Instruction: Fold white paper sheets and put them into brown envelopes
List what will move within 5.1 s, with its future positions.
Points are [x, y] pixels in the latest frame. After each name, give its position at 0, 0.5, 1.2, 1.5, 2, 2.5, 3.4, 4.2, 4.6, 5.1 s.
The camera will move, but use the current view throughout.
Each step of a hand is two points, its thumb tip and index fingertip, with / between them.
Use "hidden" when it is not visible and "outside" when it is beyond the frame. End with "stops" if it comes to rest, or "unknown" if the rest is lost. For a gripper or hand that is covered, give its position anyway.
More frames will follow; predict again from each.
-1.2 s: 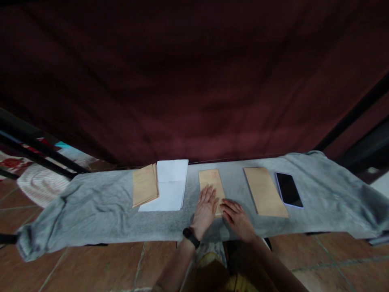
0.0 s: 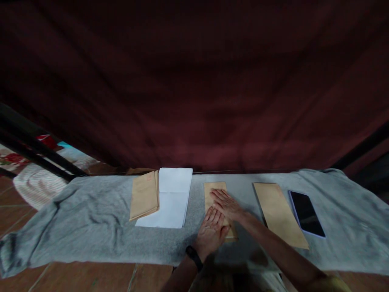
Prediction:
left hand: [228, 229]/[226, 214] [229, 228]/[228, 212] [220, 226]/[227, 215] [218, 227]/[224, 213] [230, 207]/[229, 194] [227, 222]/[228, 209] [224, 257]/[229, 237] [222, 254]/[228, 236] stops
right hand: [215, 204]/[210, 194] [217, 198]/[213, 189] [226, 222]/[220, 208] [229, 242]/[224, 224] [230, 246]/[225, 227] [232, 244]/[225, 228] [234, 237]/[225, 224] [221, 214]/[217, 200] [227, 238]/[221, 220] [225, 220]/[219, 207]

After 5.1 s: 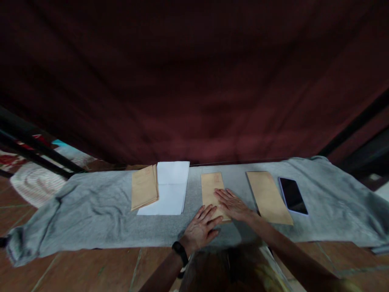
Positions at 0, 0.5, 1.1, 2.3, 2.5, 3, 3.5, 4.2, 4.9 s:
left hand: [216, 233]/[223, 219] [216, 233]/[223, 219] [215, 231]/[222, 219] [221, 208]/[223, 199] [217, 220]/[221, 210] [210, 220]/[219, 212] [211, 223]/[218, 211] [225, 203]/[223, 190] [212, 213]/[208, 199]
right hand: [220, 205]/[214, 194] [215, 198]/[210, 187] [225, 228]/[218, 214] [227, 223]/[220, 218] [228, 222]/[221, 218] [223, 227]/[215, 216] [227, 235]/[221, 220] stops

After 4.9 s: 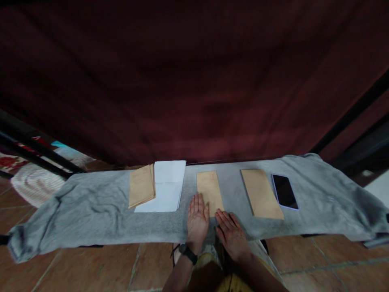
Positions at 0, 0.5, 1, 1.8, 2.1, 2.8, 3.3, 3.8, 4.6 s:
left hand: [206, 209]/[202, 195] [215, 228]/[214, 211] [216, 231]/[214, 214] [215, 230]/[214, 213] [208, 229]/[210, 212] [213, 233]/[207, 213] [214, 232]/[209, 212] [220, 234]/[217, 215] [224, 202]/[220, 189]
right hand: [219, 229]/[214, 215] [222, 229]/[216, 215] [214, 211]/[211, 200] [214, 196]/[215, 186] [209, 225]/[207, 210] [219, 230]/[217, 213] [221, 230]/[219, 213] [223, 229]/[219, 213] [221, 228]/[216, 217]

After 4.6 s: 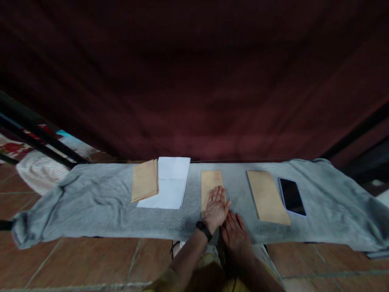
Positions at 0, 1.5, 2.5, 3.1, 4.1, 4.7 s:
brown envelope: [213, 192] [214, 191] [213, 191] [214, 192] [214, 191] [229, 186]
left hand: [228, 203]/[225, 190] [220, 212]/[219, 198] [211, 221]/[214, 206] [211, 220]/[214, 205] [207, 212]/[204, 200] [226, 208]/[216, 197]
right hand: [225, 230]/[220, 218] [224, 227]/[221, 213] [212, 198]/[212, 187] [221, 191]/[222, 182] [218, 227]/[220, 212] [234, 208]/[225, 208]

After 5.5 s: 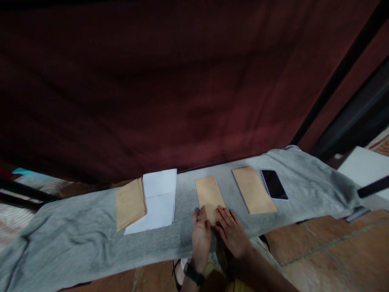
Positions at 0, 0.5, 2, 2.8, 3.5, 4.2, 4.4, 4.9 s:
left hand: [204, 222]/[204, 209] [220, 202]/[219, 191] [214, 237]/[217, 220] [212, 240]/[215, 223] stops
right hand: [218, 227]/[215, 212] [219, 228]/[214, 215] [219, 227]/[216, 213] [217, 235]/[215, 219] [209, 198]/[210, 188] [217, 200]/[220, 188] [213, 222]/[210, 207] [221, 235]/[218, 218]

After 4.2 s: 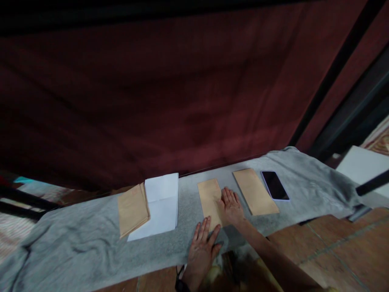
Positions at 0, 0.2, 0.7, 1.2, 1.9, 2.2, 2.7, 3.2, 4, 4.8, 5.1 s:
brown envelope: [213, 203] [213, 202] [214, 202] [214, 204] [214, 203] [214, 203] [220, 195] [255, 189] [254, 191] stops
white paper sheet: [159, 205] [159, 205] [159, 205] [159, 205] [159, 205] [159, 205] [159, 205] [159, 205] [159, 205] [164, 212] [194, 216]
left hand: [216, 243]/[219, 226] [216, 244]/[218, 226] [216, 244]/[217, 226] [213, 246]/[211, 228] [211, 244]/[213, 228] [209, 244]/[212, 228] [210, 243]/[213, 228] [210, 243]/[214, 228] [206, 241]/[207, 224] [178, 240]/[182, 230] [216, 241]/[219, 230]
right hand: [220, 203]/[222, 191] [216, 225]/[213, 210] [225, 238]/[222, 220] [233, 239]/[229, 221] [234, 227]/[230, 217] [231, 222]/[228, 215] [238, 209]/[238, 208] [275, 204]/[273, 203] [266, 210]/[265, 202] unknown

